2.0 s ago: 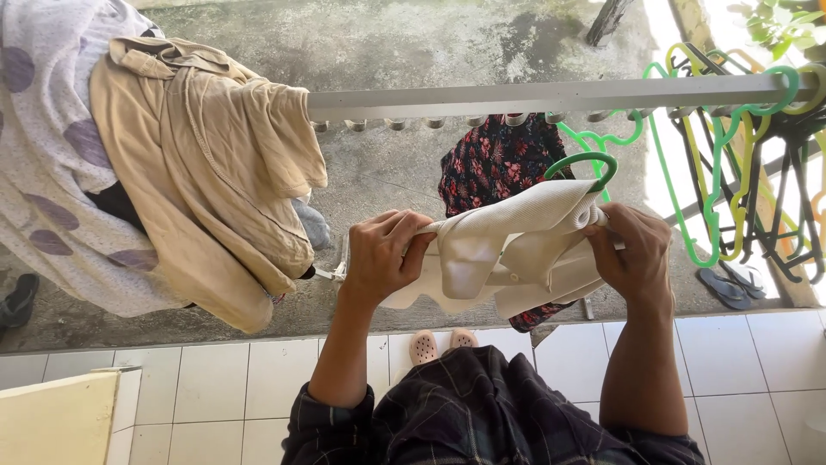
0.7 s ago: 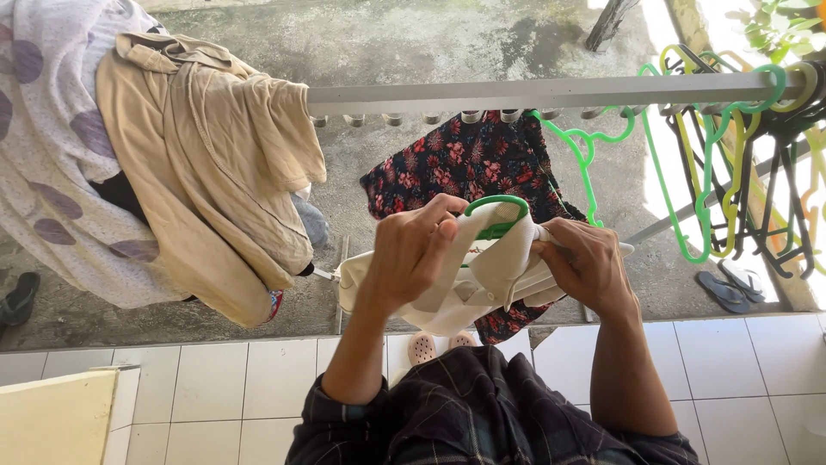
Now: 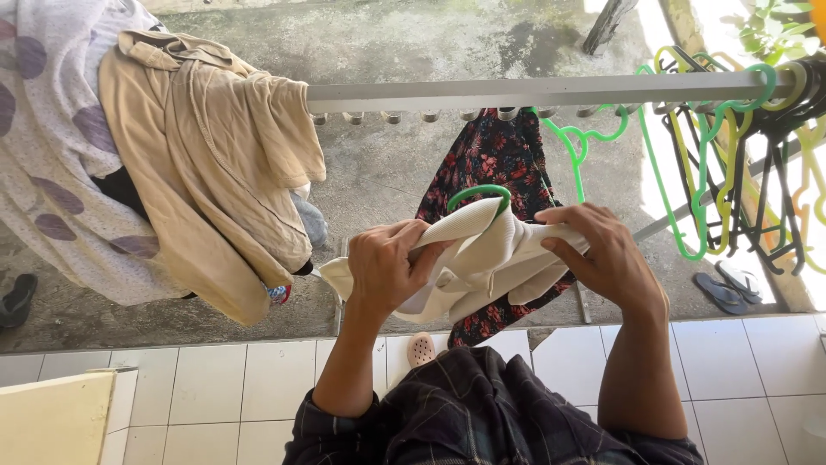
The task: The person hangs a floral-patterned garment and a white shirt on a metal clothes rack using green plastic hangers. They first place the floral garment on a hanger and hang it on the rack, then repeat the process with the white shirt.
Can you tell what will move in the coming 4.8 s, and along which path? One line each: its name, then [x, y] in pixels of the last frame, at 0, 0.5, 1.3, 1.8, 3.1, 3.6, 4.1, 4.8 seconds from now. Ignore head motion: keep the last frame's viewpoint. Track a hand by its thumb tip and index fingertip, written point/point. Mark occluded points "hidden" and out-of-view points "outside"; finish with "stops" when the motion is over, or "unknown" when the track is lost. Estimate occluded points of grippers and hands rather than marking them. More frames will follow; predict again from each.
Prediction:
white collared shirt: [475, 261] [479, 255] [458, 245] [435, 264] [476, 251] [477, 259] [496, 246] [464, 268]
dark green plastic hanger: [501, 207] [523, 215] [472, 199] [450, 196] [538, 210] [541, 195] [641, 212] [522, 238]
left hand: [446, 240]/[429, 244] [465, 247]/[446, 248] [421, 228]/[418, 222] [394, 220]/[390, 213] [460, 234]/[453, 223] [457, 236]/[444, 193] [379, 237]/[391, 232] [409, 239]/[416, 239]
right hand: [538, 239]/[539, 224] [528, 215]/[519, 208] [553, 224]/[541, 219] [544, 252]/[544, 249] [516, 244]/[503, 225] [518, 235]/[522, 228] [578, 240]/[585, 229] [514, 259]/[510, 247]

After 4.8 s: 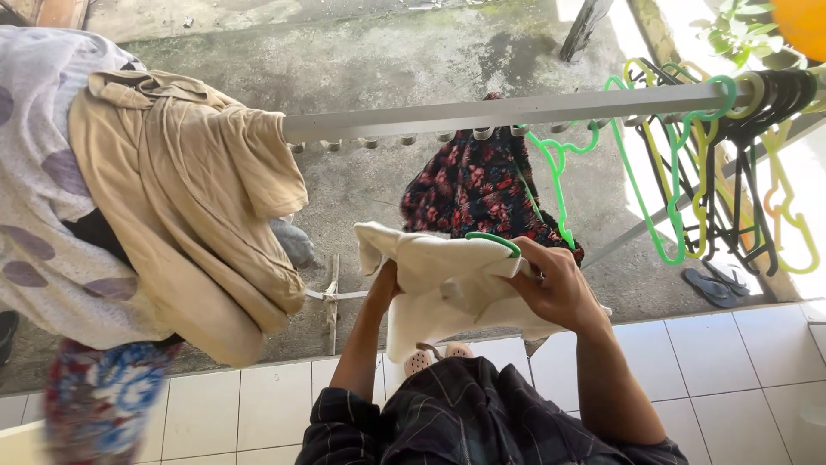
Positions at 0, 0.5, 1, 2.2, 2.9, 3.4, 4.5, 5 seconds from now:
white collared shirt: [458, 282] [460, 265] [478, 241] [492, 234] [464, 213] [469, 219] [426, 236] [426, 236]
dark green plastic hanger: [514, 252] [538, 202] [579, 179] [564, 158] [552, 145] [552, 152] [550, 149] hidden
light garment with purple dots: [41, 194] [41, 194] [41, 194] [41, 194] [41, 194] [41, 194] [41, 194] [9, 206]
left hand: [403, 253]/[409, 253] [411, 240]/[384, 236] [429, 244]/[405, 235] [537, 182]/[527, 140] [557, 180]/[549, 130] [564, 195]/[553, 142] [402, 144]/[367, 101] [81, 99]/outside
right hand: [506, 273]/[502, 261] [513, 234]/[516, 229] [548, 207]/[553, 207] [537, 182]/[541, 185] [523, 176]/[530, 179] [530, 185]/[535, 178] [461, 161]/[467, 127] [484, 148]/[499, 110]

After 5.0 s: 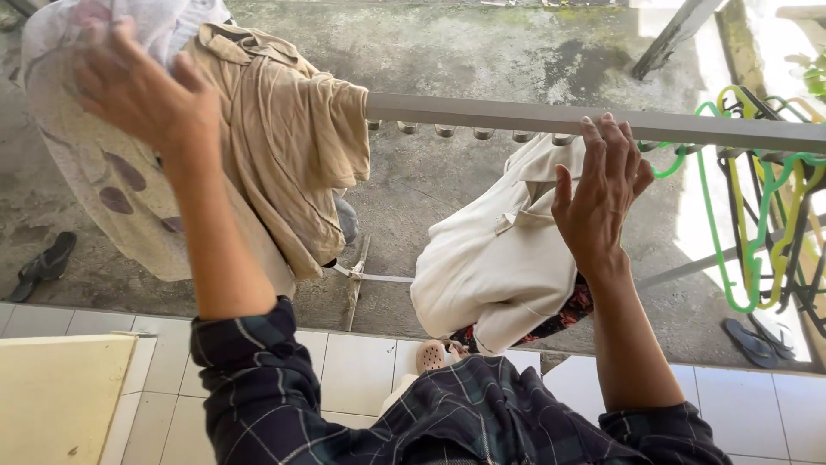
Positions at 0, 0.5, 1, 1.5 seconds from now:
light garment with purple dots: [110, 142] [126, 118] [184, 123] [210, 114]
left hand: [182, 52]/[119, 24] [88, 28]/[99, 28] [222, 15]/[231, 16] [337, 77]/[245, 11]

